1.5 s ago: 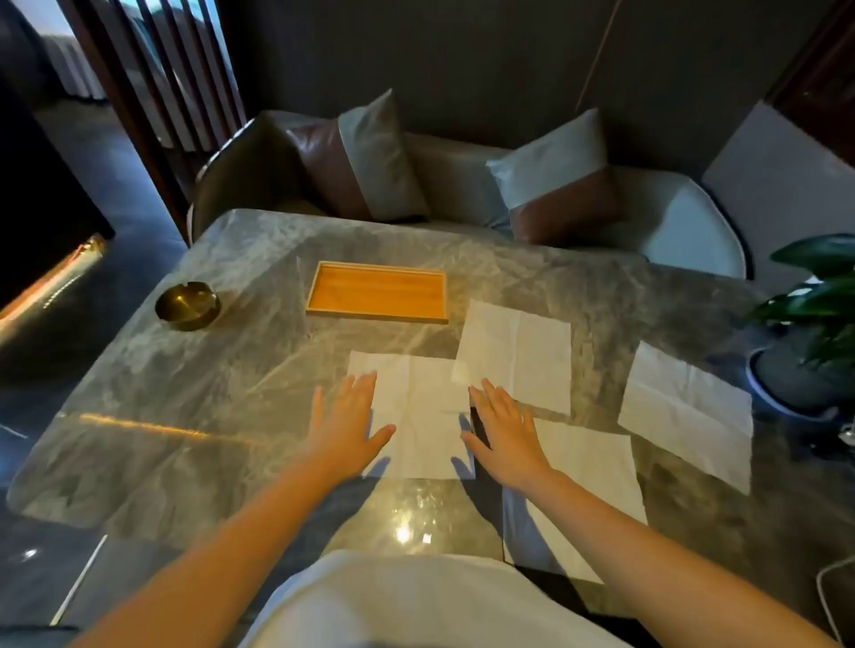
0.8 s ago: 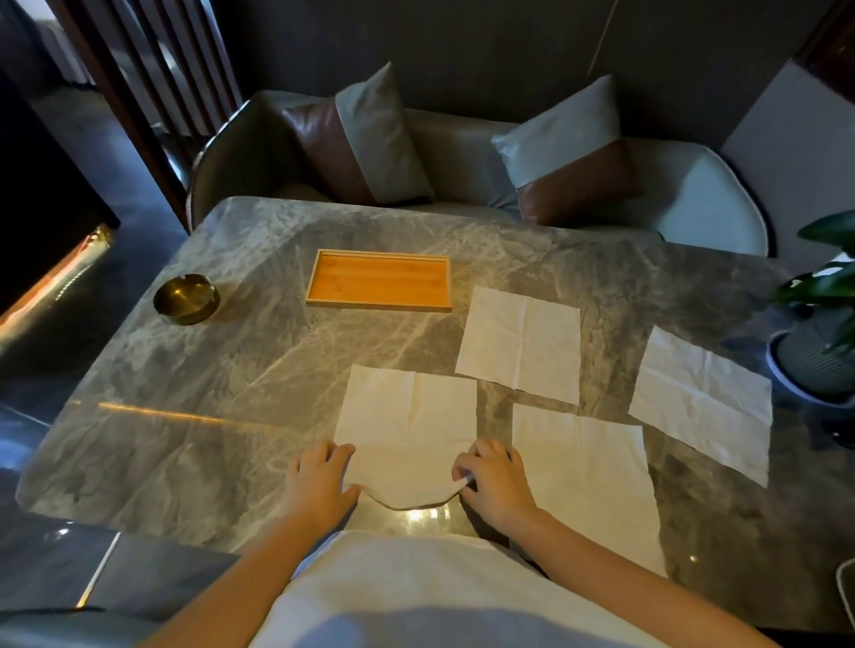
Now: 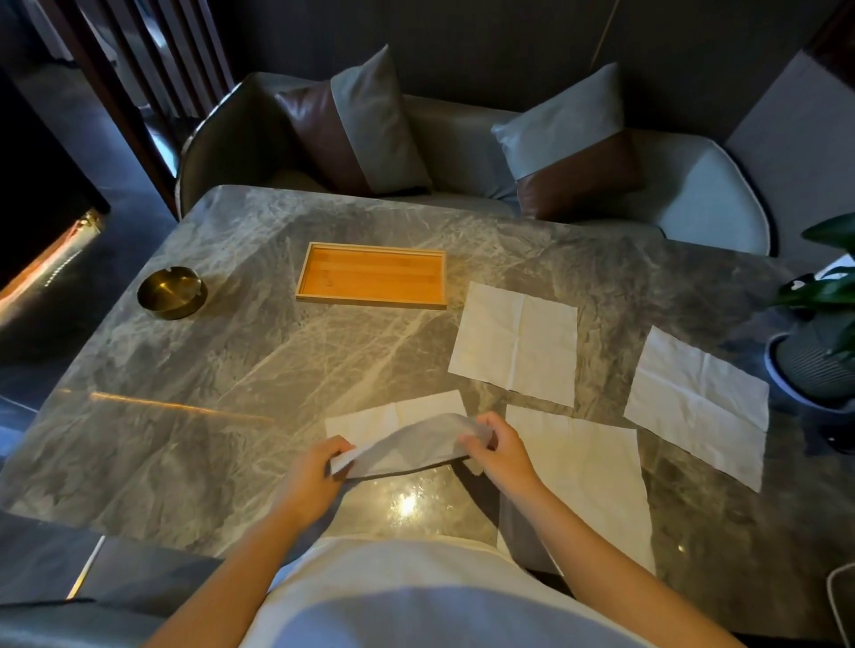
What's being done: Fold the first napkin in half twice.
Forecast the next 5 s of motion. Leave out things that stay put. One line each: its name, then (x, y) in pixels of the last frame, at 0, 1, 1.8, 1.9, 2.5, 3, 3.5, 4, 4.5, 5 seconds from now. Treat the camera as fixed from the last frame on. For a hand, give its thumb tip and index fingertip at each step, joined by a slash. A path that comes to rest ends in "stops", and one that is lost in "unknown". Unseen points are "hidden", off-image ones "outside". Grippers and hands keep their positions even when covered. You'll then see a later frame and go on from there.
white paper napkin: (403, 436) (396, 451) (391, 453) (394, 448) (406, 433) (408, 427) (410, 425) (416, 428) stops
left hand: (349, 466)/(363, 463) (327, 467)/(333, 457) (347, 457)/(346, 434) (374, 475)/(384, 460) (354, 468)/(367, 449) (413, 501)/(403, 471) (412, 491)/(401, 477) (412, 483)/(411, 483) (404, 481)/(404, 487) (410, 488)/(408, 487)
right hand: (459, 436)/(464, 432) (458, 466)/(465, 459) (433, 469)/(428, 443) (415, 483)/(406, 469) (429, 487)/(434, 469) (457, 488)/(453, 461) (455, 483)/(454, 460) (449, 495)/(457, 469) (451, 502)/(453, 464) (454, 514)/(448, 481)

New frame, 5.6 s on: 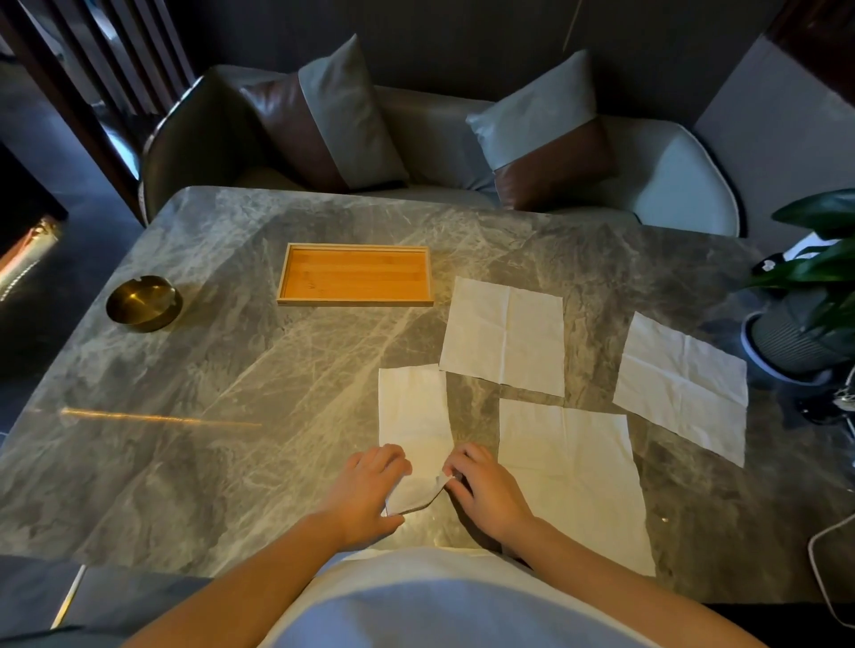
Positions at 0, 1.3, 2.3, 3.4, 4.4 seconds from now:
white paper napkin: (415, 434) (416, 422) (436, 430) (442, 449) (443, 455)
left hand: (406, 518)/(410, 471) (401, 467)/(401, 459) (413, 452)/(409, 448) (402, 474)/(402, 473) (422, 480)/(429, 431)
right hand: (447, 474)/(444, 471) (454, 448)/(442, 446) (431, 447)/(438, 430) (460, 456)/(478, 468) (461, 460)/(477, 444)

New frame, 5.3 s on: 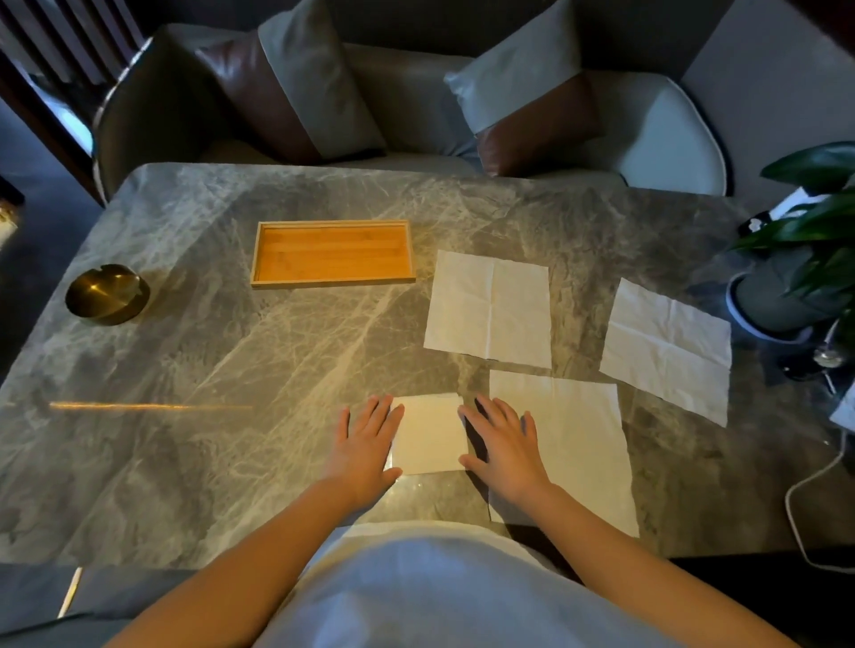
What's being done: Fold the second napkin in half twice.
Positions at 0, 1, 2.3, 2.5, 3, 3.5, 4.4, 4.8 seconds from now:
white paper napkin: (564, 450) (574, 443) (585, 421) (593, 427) (595, 435) (592, 436) (596, 434) (599, 411)
left hand: (402, 460)/(399, 400) (522, 509)/(529, 453) (517, 458)/(526, 421) (522, 448)/(527, 444) (517, 439)/(513, 456) (520, 440)/(511, 439) (544, 460)/(534, 471) (579, 466)/(587, 450)
right hand: (460, 450)/(461, 403) (610, 499)/(605, 489) (628, 437)/(626, 444) (633, 445)/(639, 458) (643, 452)/(645, 460) (641, 455)/(645, 442) (622, 449)/(628, 465) (596, 454)/(598, 469)

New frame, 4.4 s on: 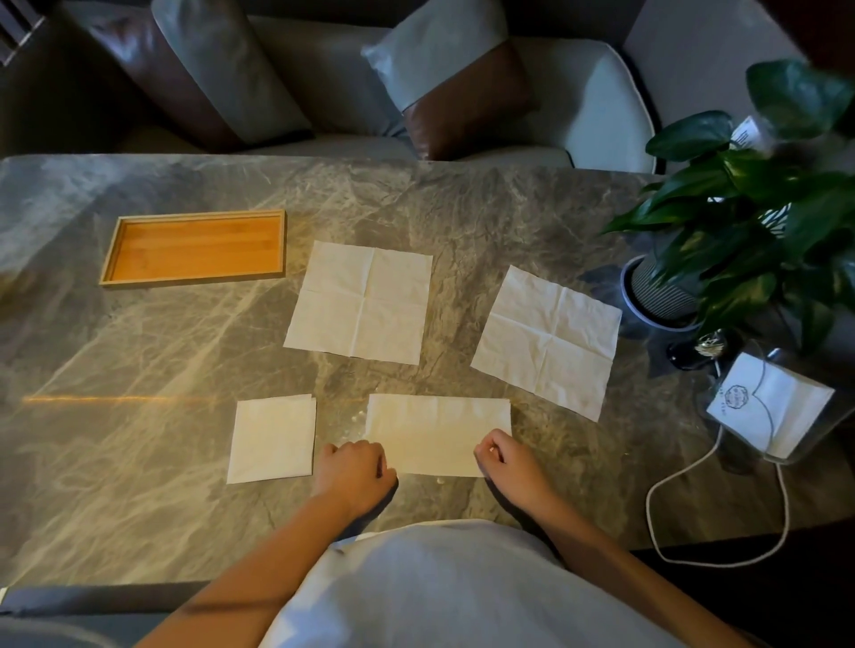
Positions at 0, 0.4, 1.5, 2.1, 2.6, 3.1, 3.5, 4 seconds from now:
white paper napkin: (437, 434) (432, 412) (421, 415) (414, 432) stops
left hand: (389, 462)/(380, 474) (419, 468)/(435, 450) (388, 466)/(409, 434) (378, 450)/(385, 443) (375, 451)/(374, 458) (378, 448)/(368, 422) (387, 457)/(386, 412) (391, 461)/(371, 405)
right hand: (478, 447)/(484, 463) (440, 455)/(439, 470) (450, 448)/(447, 453) (450, 454)/(446, 448) (447, 452)/(452, 450) (450, 441)/(458, 423) (442, 454)/(436, 405) (441, 455)/(439, 403)

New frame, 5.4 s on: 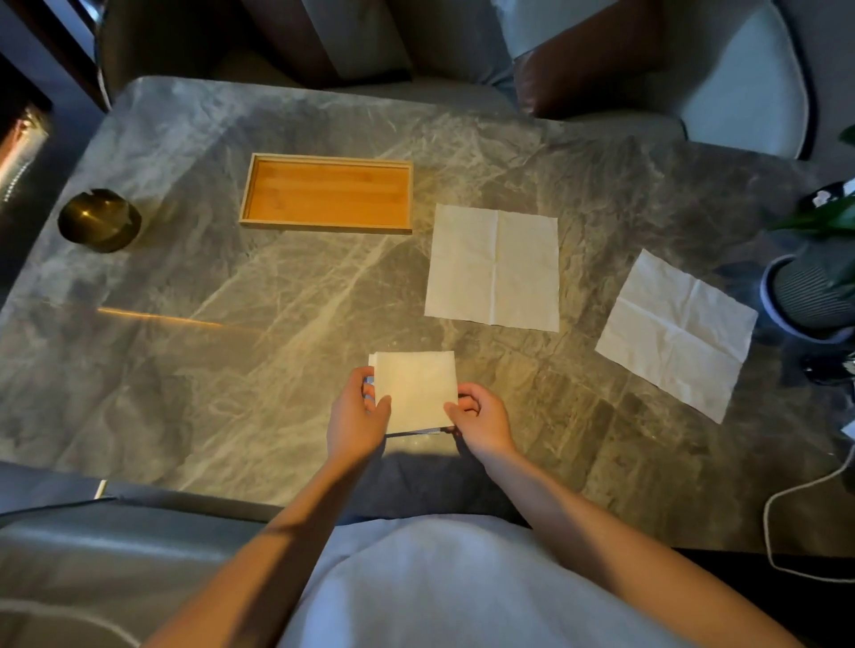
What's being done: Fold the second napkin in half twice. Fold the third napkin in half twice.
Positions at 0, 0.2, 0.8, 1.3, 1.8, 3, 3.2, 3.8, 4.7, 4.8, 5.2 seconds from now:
white paper napkin: (415, 391) (402, 391) stops
left hand: (383, 401)/(384, 378) (374, 402)/(372, 377) (365, 391)/(369, 367) (352, 387)/(360, 367) (350, 394)/(366, 373) (371, 430)/(376, 383) (370, 430)/(376, 385) (367, 437)/(376, 395) (372, 428)/(365, 414) (374, 421)/(377, 395) (369, 417)/(375, 367)
right hand: (449, 406)/(446, 397) (436, 407)/(441, 395) (433, 405)/(447, 392) (442, 414)/(440, 398) (439, 418)/(440, 398) (443, 414)/(433, 400) (443, 415)/(432, 402) (434, 422)/(433, 402) (420, 417)/(445, 375) (416, 411)/(431, 366) (421, 427)/(431, 365)

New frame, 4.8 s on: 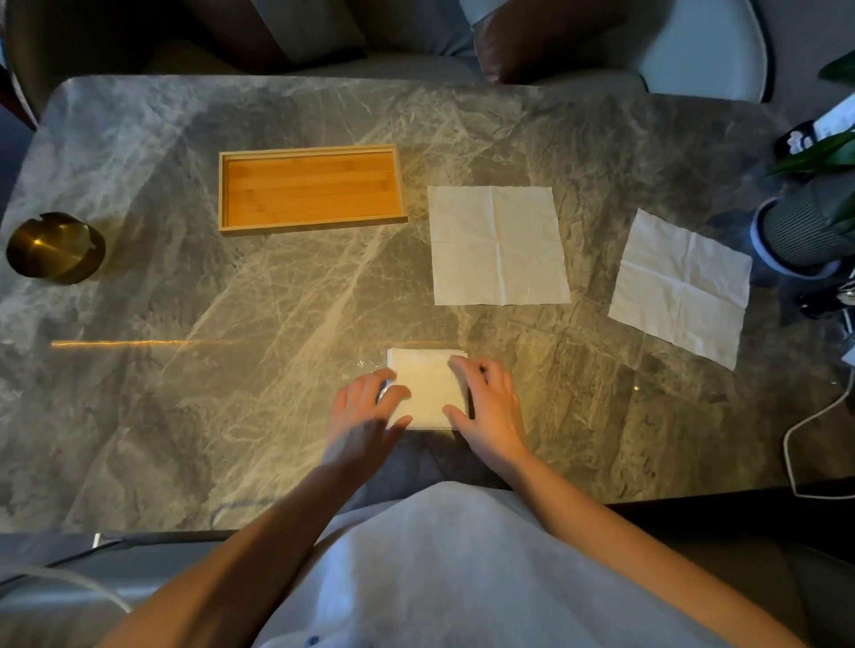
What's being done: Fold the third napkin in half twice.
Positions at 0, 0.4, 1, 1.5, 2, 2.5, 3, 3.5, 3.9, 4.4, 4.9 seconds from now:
white paper napkin: (429, 389) (429, 389) (451, 390) stops
white paper napkin: (497, 244) (497, 244) (497, 244) (496, 274) (540, 325) (561, 365) (569, 377) (574, 386) (574, 388) (571, 390) (581, 392)
left hand: (403, 422)/(402, 396) (396, 419)/(394, 367) (441, 367)/(446, 337) (459, 352)/(462, 314) (502, 389)/(503, 364) (509, 429)/(513, 386) (505, 422)/(519, 397) (513, 406)/(518, 405) (508, 408)/(512, 404) (503, 410)/(505, 393) (557, 413)/(566, 402)
right hand: (445, 406)/(454, 357) (450, 420)/(452, 356) (512, 355)/(515, 322) (563, 351)/(561, 311) (608, 381)/(602, 368) (634, 413)/(624, 410) (634, 429)/(637, 406) (637, 398)/(641, 407) (638, 401)/(642, 408) (636, 400)/(640, 406) (619, 389)/(615, 404)

